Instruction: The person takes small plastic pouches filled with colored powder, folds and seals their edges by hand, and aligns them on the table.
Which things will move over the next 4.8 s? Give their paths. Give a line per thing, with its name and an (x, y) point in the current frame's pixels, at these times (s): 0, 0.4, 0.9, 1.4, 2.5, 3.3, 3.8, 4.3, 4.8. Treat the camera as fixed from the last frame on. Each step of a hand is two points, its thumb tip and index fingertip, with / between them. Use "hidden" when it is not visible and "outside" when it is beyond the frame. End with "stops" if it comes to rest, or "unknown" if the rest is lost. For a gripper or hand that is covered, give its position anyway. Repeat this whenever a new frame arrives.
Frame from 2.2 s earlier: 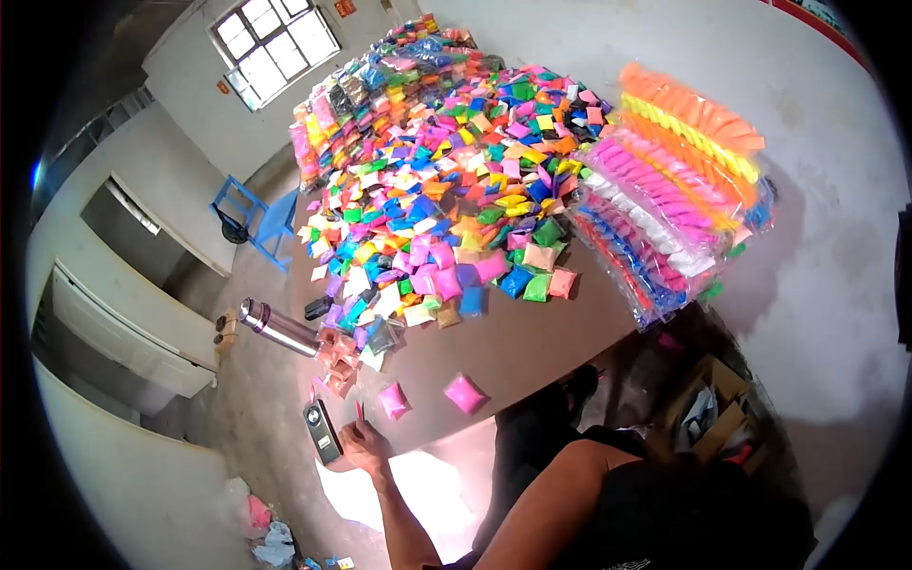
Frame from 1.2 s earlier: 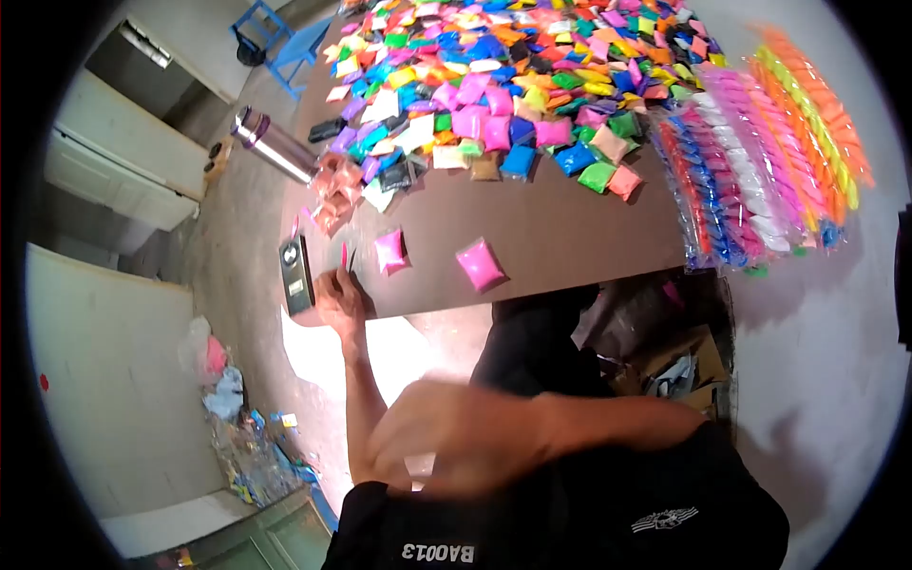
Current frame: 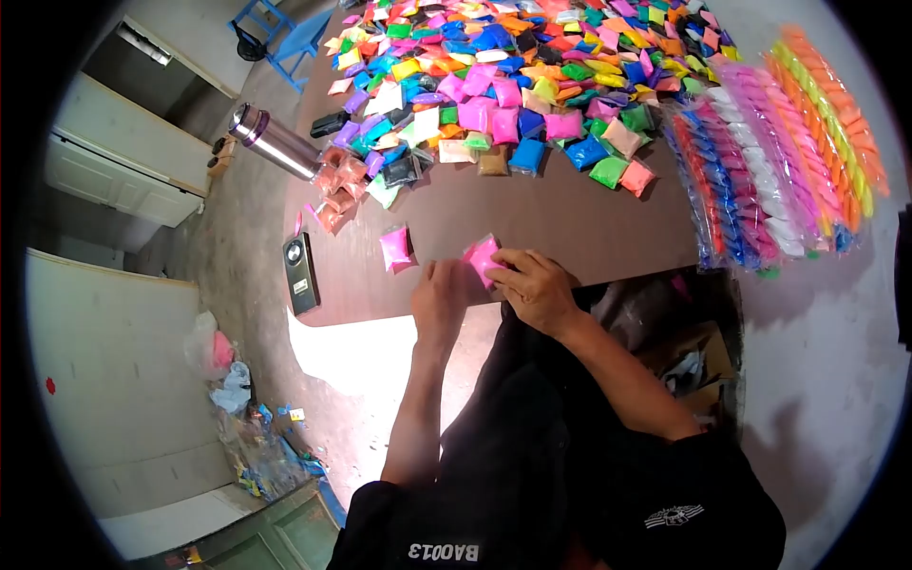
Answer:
thin pink plastic tool: hidden hidden hidden hidden (468, 262) (467, 248) (466, 239) (348, 254) (353, 250)
left hand: (457, 268)/(457, 265) (464, 277)/(460, 276) (481, 266)/(476, 265) (479, 268)/(476, 269) (458, 276)/(455, 278) (481, 269)/(477, 270) (453, 258)/(450, 257) (345, 267)/(346, 269) (350, 262)/(350, 264)
right hand: (504, 283)/(493, 272) (503, 283)/(497, 272) (507, 282)/(500, 276) (507, 284)/(502, 278) (504, 284)/(498, 276) (508, 283)/(503, 278) (506, 285)/(501, 276) (491, 300)/(481, 264) (483, 300)/(479, 259)

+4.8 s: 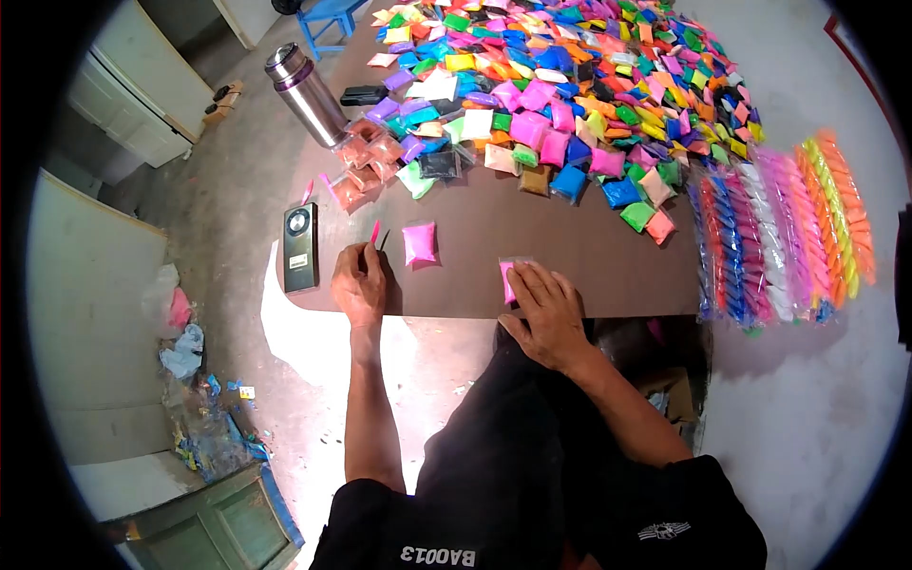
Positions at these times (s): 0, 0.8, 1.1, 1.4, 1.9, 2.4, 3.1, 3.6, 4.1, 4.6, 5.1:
pink powder pouch: (512, 279) (523, 274) (521, 271) (523, 275) (522, 275) (520, 278) (520, 279) (519, 279) (526, 281) (517, 281) (461, 240)
thin pink plastic tool: (375, 235) (462, 243) (497, 247) (531, 251) (520, 256) (509, 261) hidden hidden (537, 261) (382, 230) (365, 232)
left hand: (369, 247)/(368, 249) (503, 270)/(498, 269) (513, 281)/(510, 281) (517, 255)/(512, 256) (521, 260)/(513, 260) (498, 270)/(490, 271) (501, 290)/(495, 292) (508, 284)/(502, 286) (522, 267)/(516, 268) (378, 244)/(376, 246) (361, 243)/(359, 245)
right hand: (511, 315)/(517, 273) (535, 299)/(533, 283) (544, 301)/(541, 288) (543, 303)/(543, 292) (546, 303)/(543, 294) (545, 303)/(541, 291) (544, 304)/(539, 292) (544, 302)/(540, 290) (542, 304)/(541, 294) (536, 304)/(528, 281) (470, 260)/(463, 239)

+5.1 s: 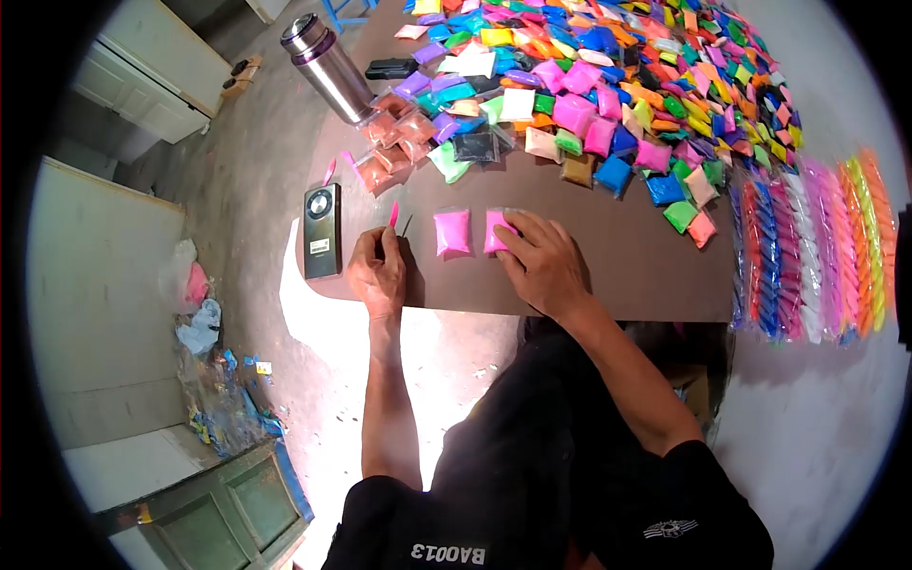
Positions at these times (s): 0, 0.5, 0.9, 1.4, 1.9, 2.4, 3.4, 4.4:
pink powder pouch: (653, 155) (653, 155) (653, 155) (653, 155) (653, 155) (653, 155) (649, 184) (590, 335)
thin pink plastic tool: (393, 218) (392, 216) (392, 217) (393, 217) (392, 217) (391, 217) (406, 225) (403, 244)
right hand: (508, 255)/(502, 232) (494, 248)/(486, 224) (494, 248)/(486, 227) (496, 249)/(491, 225) (579, 182)/(584, 164) (603, 140)/(609, 129) (661, 197)/(668, 183) (609, 336)/(597, 324)

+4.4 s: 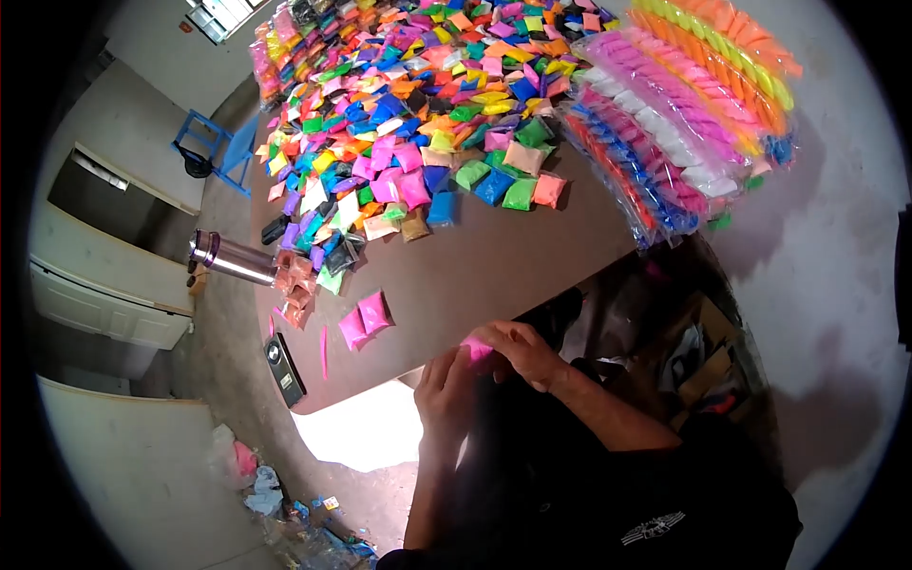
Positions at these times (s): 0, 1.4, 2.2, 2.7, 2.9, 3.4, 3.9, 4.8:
pink powder pouch: (477, 349) (457, 400) (454, 403) (457, 411) (453, 414) (450, 402) stops
left hand: (467, 360)/(464, 347) (441, 396)/(450, 400) (447, 405)/(456, 411) (437, 404)/(452, 415) (438, 406)/(447, 421) (446, 402)/(465, 413) (457, 403)/(473, 412) (449, 403)/(459, 417)
right hand: (482, 342)/(471, 337) (452, 389)/(450, 393) (452, 387)/(450, 393) (448, 397)/(449, 400) (445, 398)/(452, 405) (456, 391)/(457, 399) stops

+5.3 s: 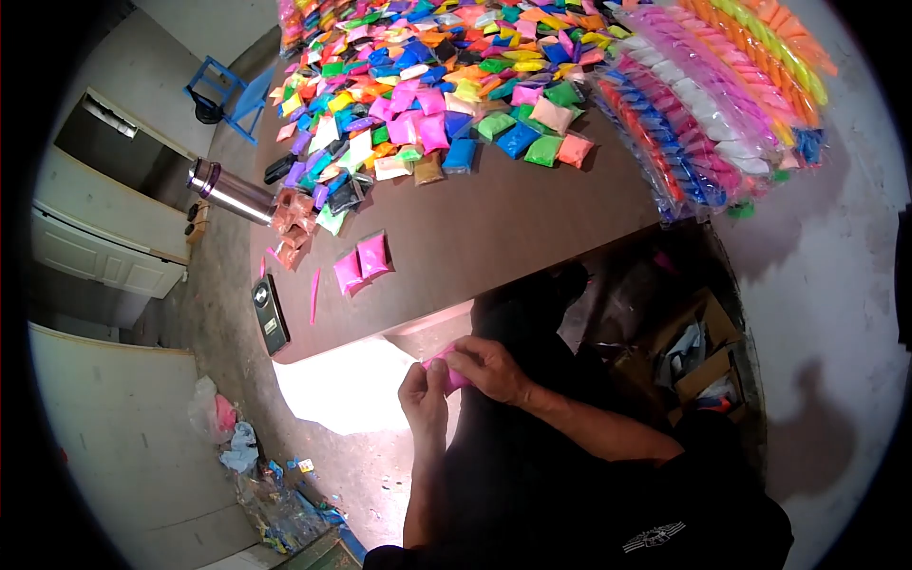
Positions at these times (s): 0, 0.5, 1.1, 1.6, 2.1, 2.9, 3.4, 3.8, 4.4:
left hand: (434, 361)/(443, 376) (444, 362)/(450, 366) (427, 363)/(438, 370) (422, 361)/(430, 357) (428, 364)/(433, 366) (420, 366)/(436, 372) (413, 380)/(433, 386) (417, 381)/(430, 379) (424, 379)/(435, 378)
right hand: (449, 358)/(446, 357) (453, 356)/(448, 355) (449, 373)/(440, 358) (451, 380)/(445, 357) (447, 377)/(447, 364) (447, 368)/(446, 365) stops

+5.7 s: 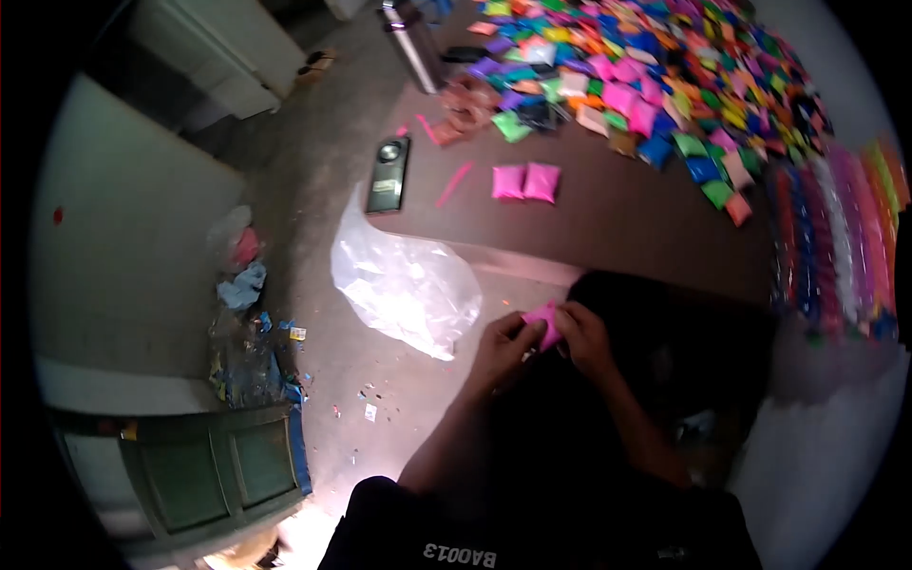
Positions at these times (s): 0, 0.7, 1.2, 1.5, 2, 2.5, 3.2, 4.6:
pink powder pouch: (543, 325) (555, 329) (560, 322) (556, 338) (560, 341) (565, 342) (564, 346) (552, 329)
left hand: (541, 324)/(544, 326) (561, 327)/(561, 339) (566, 327)/(565, 346) (547, 320)/(549, 342) (551, 312)/(561, 326) (562, 313)/(564, 334) (559, 324)/(565, 333) (546, 324)/(543, 345)
right hand: (556, 315)/(550, 318) (563, 310)/(556, 322) (572, 310)/(562, 324) (570, 315)/(563, 325) (580, 319)/(570, 330) (592, 317)/(578, 331) (592, 323)/(578, 331) (565, 320)/(558, 323)

